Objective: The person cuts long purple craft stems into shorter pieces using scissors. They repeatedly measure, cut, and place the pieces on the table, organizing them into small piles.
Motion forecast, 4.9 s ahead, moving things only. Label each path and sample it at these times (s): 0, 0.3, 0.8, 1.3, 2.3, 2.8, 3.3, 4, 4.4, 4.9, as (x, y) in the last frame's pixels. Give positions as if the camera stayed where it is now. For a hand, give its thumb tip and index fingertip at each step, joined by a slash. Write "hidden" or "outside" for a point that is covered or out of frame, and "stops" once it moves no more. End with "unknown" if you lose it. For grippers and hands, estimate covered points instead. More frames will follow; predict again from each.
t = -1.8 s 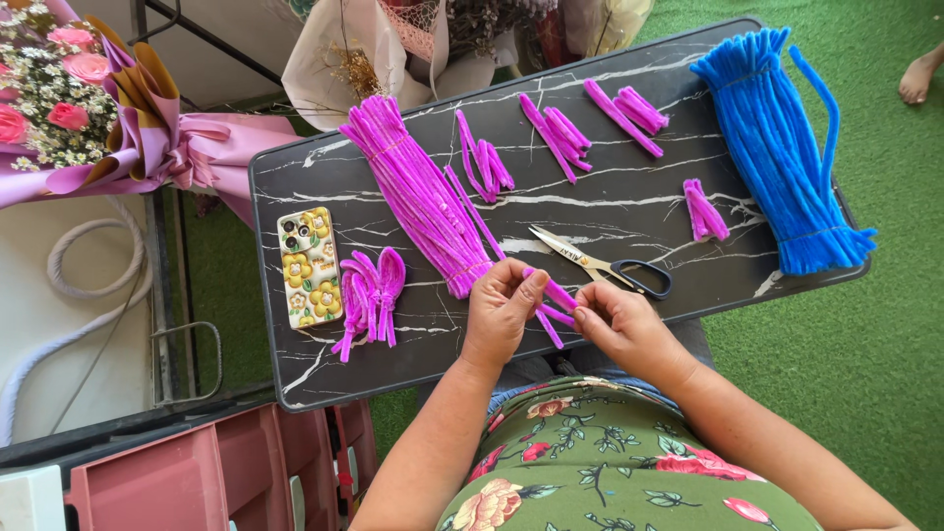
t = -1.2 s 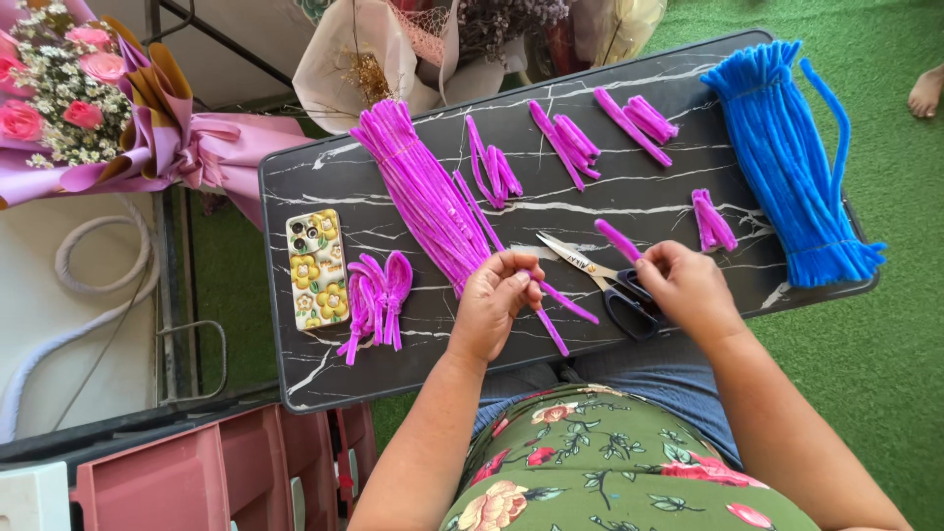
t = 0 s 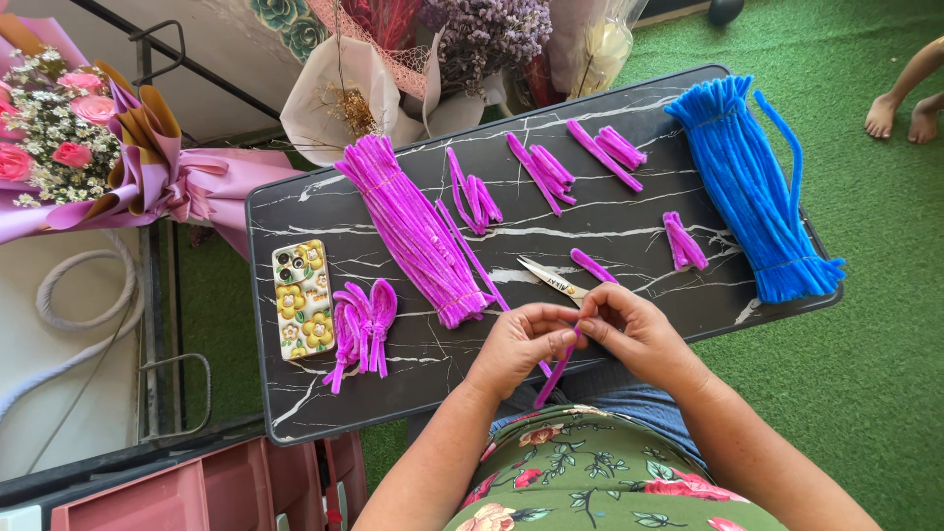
short purple craft stem: (561, 366) (575, 327) (580, 327) (549, 298) (548, 317) (551, 331) (548, 325) (552, 322) (601, 262) (605, 259)
left hand: (582, 344)/(583, 322) (576, 348)/(575, 338) (579, 359)/(577, 346) (549, 319)/(544, 313) (532, 310)/(530, 312) (537, 315)/(531, 280) (541, 317)/(553, 300) (536, 314)/(547, 296) (549, 352)/(547, 332) (529, 350)/(535, 339)
right hand: (576, 333)/(578, 331) (587, 328)/(592, 322) (599, 322)/(603, 312) (587, 321)/(586, 315) (569, 348)/(574, 335) (567, 360)/(570, 348) (566, 355)/(573, 344) (570, 352)/(577, 341) (621, 289)/(625, 283) (549, 363)/(556, 348)

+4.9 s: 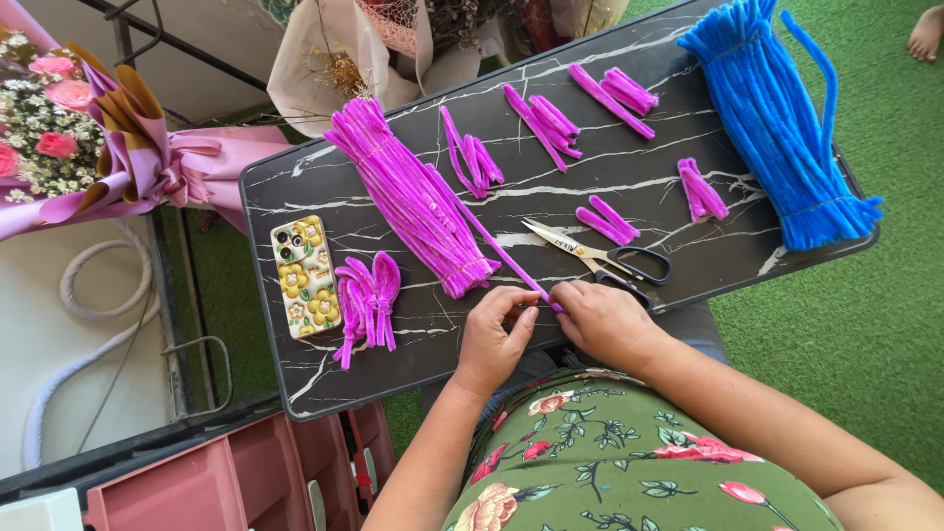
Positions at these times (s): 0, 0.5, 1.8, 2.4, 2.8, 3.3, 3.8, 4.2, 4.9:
purple craft stem: (500, 251) (526, 266) (534, 215) (536, 238) (537, 266) (535, 277) stops
left hand: (536, 314)/(541, 303) (516, 269)/(525, 247) (503, 230)/(514, 232) (499, 236)/(504, 236) (492, 244)/(499, 238) (483, 224)/(489, 226) (480, 226)/(486, 228) (472, 225)/(479, 227) (470, 234)/(472, 237)
right hand: (559, 326)/(566, 310) (616, 334)/(607, 313) (582, 302)/(580, 295) (583, 312)/(583, 304) (574, 322)/(575, 317) (568, 315)/(567, 308) (565, 302)/(543, 317) (561, 308)/(556, 325) (559, 309)/(562, 326)

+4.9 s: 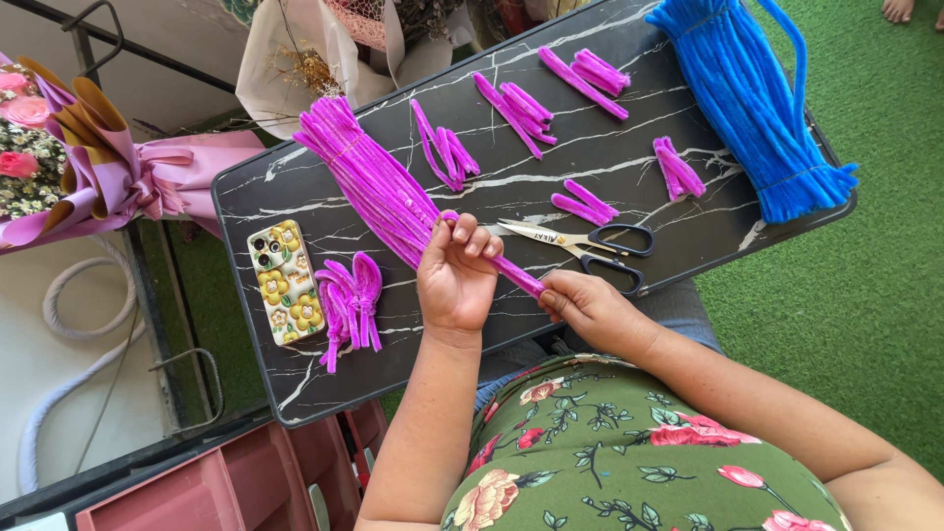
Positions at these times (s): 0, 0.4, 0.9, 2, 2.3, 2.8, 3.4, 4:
black-handled scissors: (577, 243) (577, 243) (577, 243) (577, 243) (577, 243) (577, 243) (576, 253) (555, 297)
purple craft stem: (506, 267) (505, 268) (507, 272) (508, 274) (509, 273) (504, 261) (471, 253) (483, 256)
left hand: (447, 228)/(449, 232) (448, 233)/(446, 227) (448, 237)/(474, 201) (452, 238)/(462, 221) (451, 238)/(456, 234) (485, 239)/(503, 224) (459, 235)/(478, 221) (484, 241)/(502, 229)
right hand: (543, 298)/(547, 315) (544, 302)/(546, 321) (545, 309)/(546, 329) (549, 316)/(548, 334) (550, 314)/(548, 332) (545, 310)/(540, 322) (610, 300)/(610, 269) (582, 346)/(563, 302)

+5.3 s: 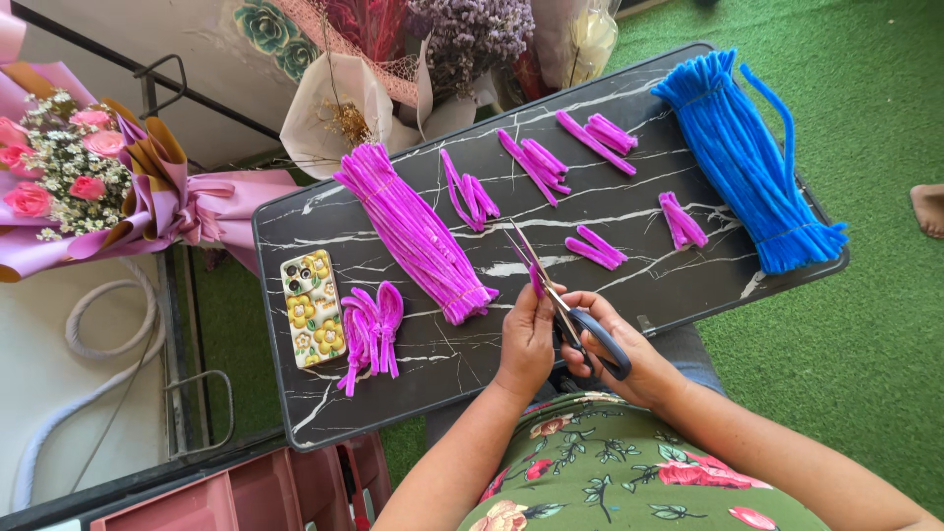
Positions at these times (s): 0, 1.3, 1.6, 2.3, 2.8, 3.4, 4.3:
purple craft stem: (538, 286) (550, 305) (548, 327) (550, 292) (555, 291) (561, 308) (565, 335)
short purple craft stem: hidden hidden (493, 288) (511, 308) (519, 302) (520, 295) (526, 326)
left hand: (546, 307)/(565, 301) (549, 323)/(566, 326) (510, 308)/(527, 303) (540, 314)/(538, 310) (548, 309)/(542, 306) (545, 301)/(543, 304) (550, 329)/(558, 317)
right hand: (581, 344)/(568, 311) (563, 309)/(562, 302) (589, 312)/(589, 310) (592, 314)/(593, 310) (573, 326)/(574, 322) (577, 336)/(585, 321) (583, 361)/(592, 345)

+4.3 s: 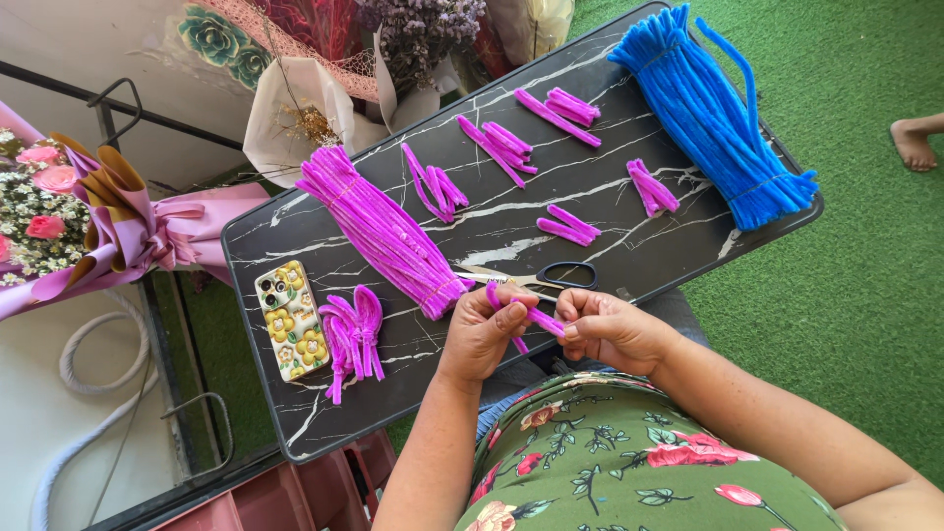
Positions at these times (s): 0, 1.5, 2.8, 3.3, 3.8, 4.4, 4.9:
short purple craft stem: (574, 221) (574, 221) (574, 221) (574, 221) (574, 221) (554, 214) (565, 210)
purple craft stem: (541, 319) (575, 214) (575, 214) (575, 214) (575, 214) (562, 205) (568, 200)
short purple craft stem: (503, 314) (543, 293) (526, 286) (523, 316) (526, 317) (502, 247) (502, 247)
left hand: (527, 314)/(534, 301) (535, 315)/(551, 313) (513, 292)/(511, 290) (504, 309)/(500, 313) (499, 297)/(488, 281) (543, 317)/(542, 298) (538, 317)/(541, 297)
right hand: (563, 342)/(572, 325) (570, 281)/(561, 269) (542, 311)/(540, 302) (541, 341)/(539, 324) (542, 339)/(544, 324) (548, 255)/(553, 248) (565, 239)/(574, 222)

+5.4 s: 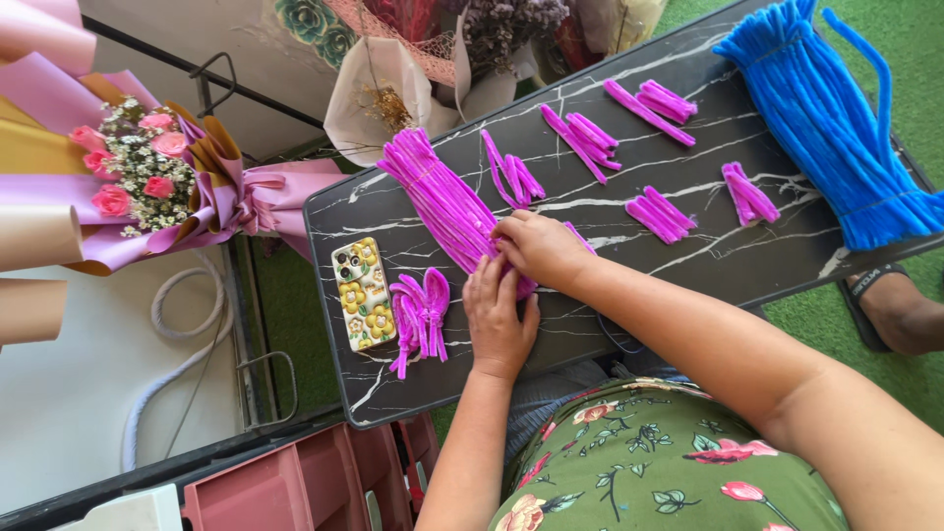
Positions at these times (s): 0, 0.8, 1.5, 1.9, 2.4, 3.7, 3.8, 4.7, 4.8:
black-handled scissors: (591, 294) (562, 303) (562, 303) (562, 303) (562, 303) (562, 303) (562, 303) hidden hidden
twisted purple stem tie: hidden (505, 245) (520, 248) (524, 281) (518, 289) (387, 254) stops
right hand: (498, 251)/(495, 240) (503, 243)/(503, 246) (532, 274)/(526, 274) (541, 304)/(536, 306) (538, 307)/(531, 314) (507, 251)/(517, 252) (508, 249)/(516, 248) (510, 257)/(509, 244) (509, 253)/(510, 241)

